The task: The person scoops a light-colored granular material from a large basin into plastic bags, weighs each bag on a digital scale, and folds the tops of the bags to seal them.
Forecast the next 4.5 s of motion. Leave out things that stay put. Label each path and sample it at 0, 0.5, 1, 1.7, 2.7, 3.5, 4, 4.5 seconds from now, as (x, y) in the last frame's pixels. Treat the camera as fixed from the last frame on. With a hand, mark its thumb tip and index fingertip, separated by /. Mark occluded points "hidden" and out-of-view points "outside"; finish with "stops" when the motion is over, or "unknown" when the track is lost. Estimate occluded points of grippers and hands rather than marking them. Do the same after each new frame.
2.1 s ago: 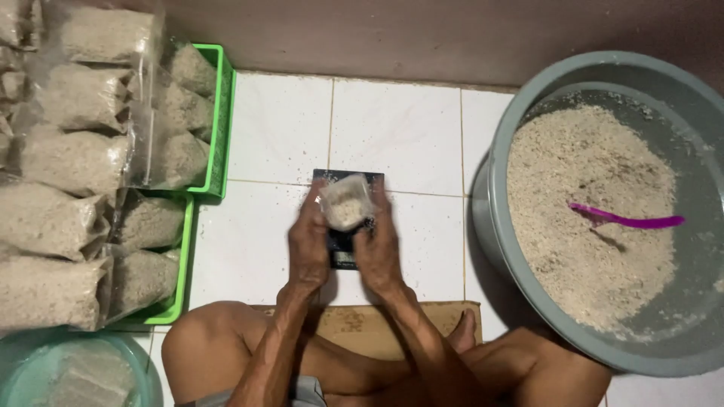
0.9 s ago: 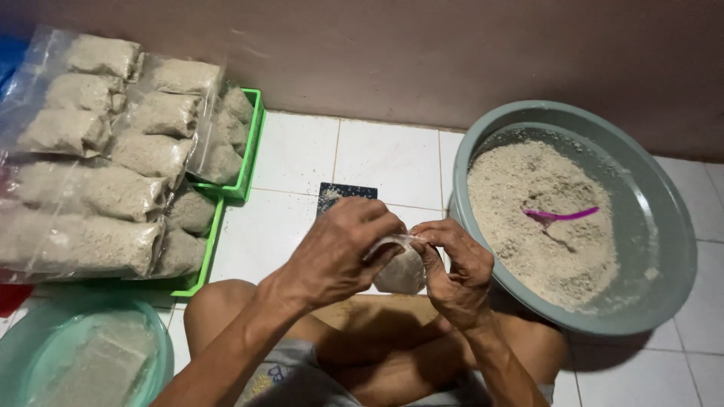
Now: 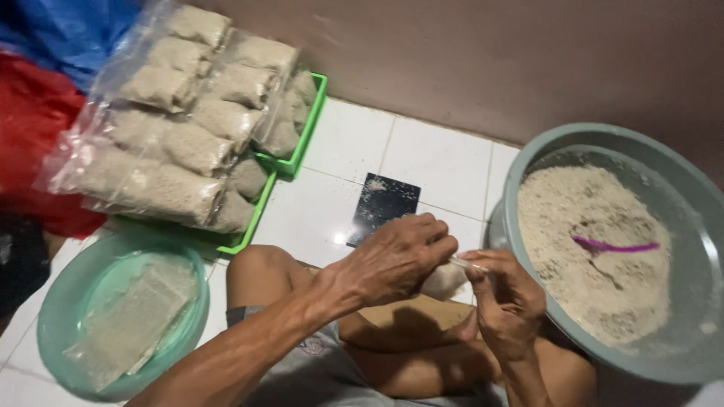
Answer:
filled clear plastic bag: (446, 278) (441, 274) (440, 267) (414, 249) (113, 120) (128, 116) (131, 117) (130, 121)
left hand: (436, 260)/(443, 254) (413, 251)/(425, 252) (416, 247)/(410, 246) (407, 308)/(412, 231) (123, 113)/(74, 131) (137, 103)/(81, 125) (165, 123)/(110, 121) (47, 228)/(25, 230)
right hand: (471, 269)/(470, 267) (465, 260)/(463, 259) (473, 256)/(474, 259) (471, 223)/(470, 231) (444, 278)/(440, 278) unknown

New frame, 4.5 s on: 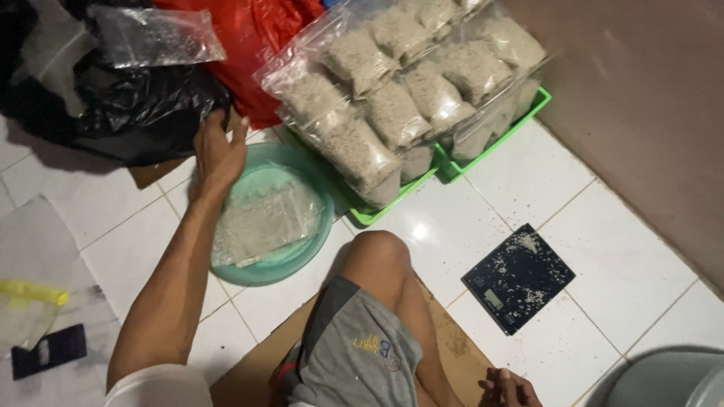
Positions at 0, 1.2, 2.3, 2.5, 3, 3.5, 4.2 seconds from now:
clear plastic bag: (266, 224) (261, 221) (316, 206) (424, 250) outside outside outside
left hand: (245, 122)/(229, 112) (296, 248)/(287, 183) (324, 229)/(319, 156) (404, 264)/(413, 184) outside/(711, 300) outside outside
right hand: (504, 366)/(498, 375) (494, 368)/(491, 379) (494, 361)/(495, 362) (500, 350)/(503, 349) outside outside outside

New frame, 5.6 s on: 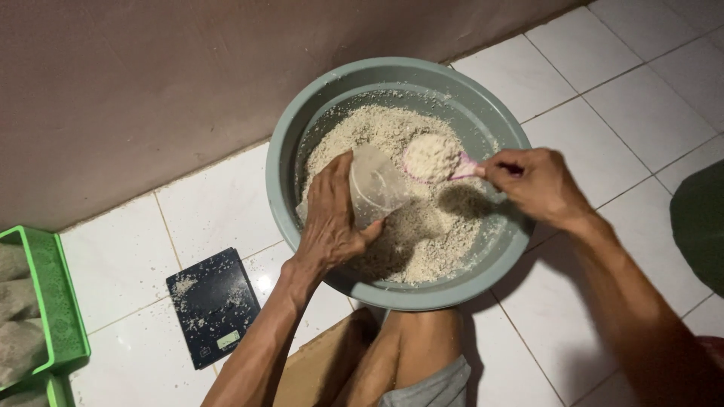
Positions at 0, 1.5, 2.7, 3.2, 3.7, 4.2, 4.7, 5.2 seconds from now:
clear plastic bag: (371, 187) (335, 187) (351, 191) (356, 192) (351, 187) (343, 185) (307, 139) (297, 141)
pink plastic scoop: (455, 165) (426, 192) (437, 173) (375, 171) (439, 155) (404, 217) (401, 269) (364, 218)
left hand: (383, 225)/(350, 152) (360, 208)/(309, 164) (370, 217)/(322, 168) (370, 217)/(324, 169) (368, 215)/(319, 168) (363, 207)/(311, 163) (336, 157)/(281, 118) (331, 157)/(271, 117)
right hand: (490, 177)/(480, 179) (448, 205)/(448, 202) (464, 188)/(460, 189) (397, 186)/(407, 183) (454, 181)/(460, 178) (421, 225)/(423, 226) (422, 274)/(425, 273) (382, 227)/(386, 230)

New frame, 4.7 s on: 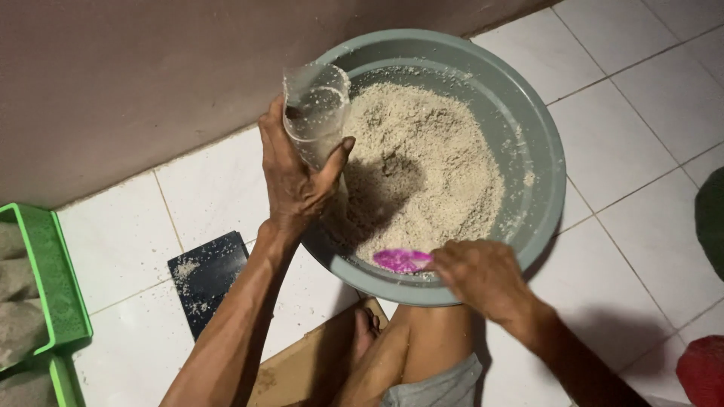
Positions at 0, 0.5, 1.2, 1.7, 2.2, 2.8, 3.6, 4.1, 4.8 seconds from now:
clear plastic bag: (318, 122) (307, 124) (360, 187) (375, 187) (381, 185) (377, 189) (375, 186) (375, 184) (380, 182)
pink plastic scoop: (412, 261) (374, 206) (405, 201) (427, 181) (430, 156) (416, 169) (435, 172) (414, 192) (436, 155)
left hand: (349, 143)/(290, 98) (345, 144)/(279, 96) (383, 210)/(336, 164) (388, 215)/(346, 167) stops
right hand: (437, 270)/(439, 269) (395, 219)/(399, 222) (417, 214)/(419, 216) (442, 200)/(438, 201) (461, 173)/(463, 177) (454, 187)/(463, 190) (459, 187)/(459, 188) (427, 203)/(425, 205) (463, 167)/(464, 168)

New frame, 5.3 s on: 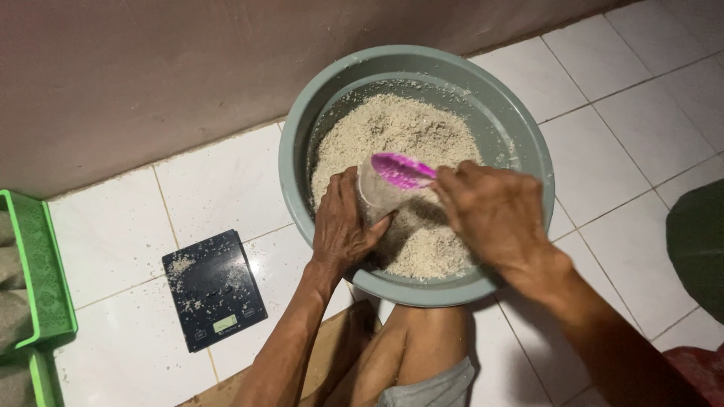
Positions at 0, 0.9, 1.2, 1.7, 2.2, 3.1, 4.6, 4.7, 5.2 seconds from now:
clear plastic bag: (381, 192) (385, 190) (384, 187) (387, 189) (380, 195) (386, 191) (386, 191) (384, 190) (368, 183)
pink plastic scoop: (413, 173) (438, 210) (425, 208) (469, 166) (398, 192) (440, 183) (463, 153) (471, 159) (468, 207)
right hand: (444, 193)/(451, 192) (453, 221)/(452, 223) (432, 227)/(430, 229) (492, 178)/(492, 178) (425, 208)/(431, 206) (452, 199)/(454, 202) (477, 177)/(490, 188) (486, 183)/(499, 190) (479, 212)/(488, 225)

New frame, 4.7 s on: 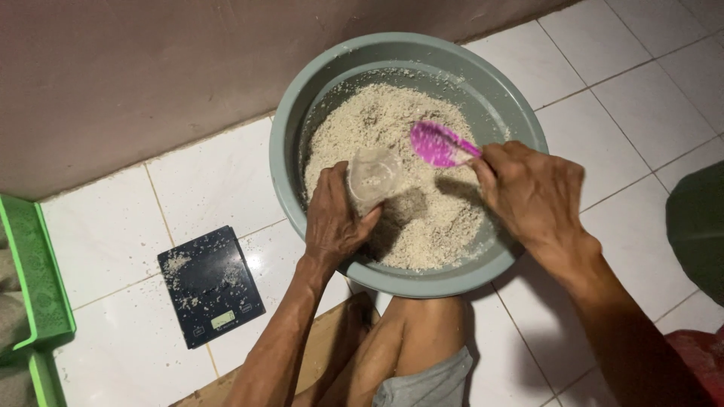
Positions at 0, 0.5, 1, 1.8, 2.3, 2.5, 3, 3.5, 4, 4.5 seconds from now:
clear plastic bag: (372, 181) (356, 175) (359, 174) (366, 186) (369, 179) (370, 179) (372, 178) (371, 170) (400, 159) (401, 169)
pink plastic scoop: (447, 146) (452, 196) (429, 208) (382, 171) (435, 189) (423, 181) (417, 208) stops
left hand: (380, 207)/(348, 164) (371, 195)/(336, 163) (371, 194)/(337, 162) (378, 201)/(343, 164) (377, 203)/(346, 164) (378, 203)/(345, 165) (380, 204)/(348, 164) (406, 217)/(340, 148) (405, 214)/(374, 166) (421, 211)/(378, 163)
right hand: (474, 171)/(488, 178) (470, 200)/(479, 213) (443, 225)/(444, 230) (426, 178)/(431, 182) (459, 193)/(460, 197) (437, 191)/(438, 199) (413, 190)/(406, 171) (381, 157)/(390, 161) (424, 155)/(417, 155) (424, 173)/(412, 172)

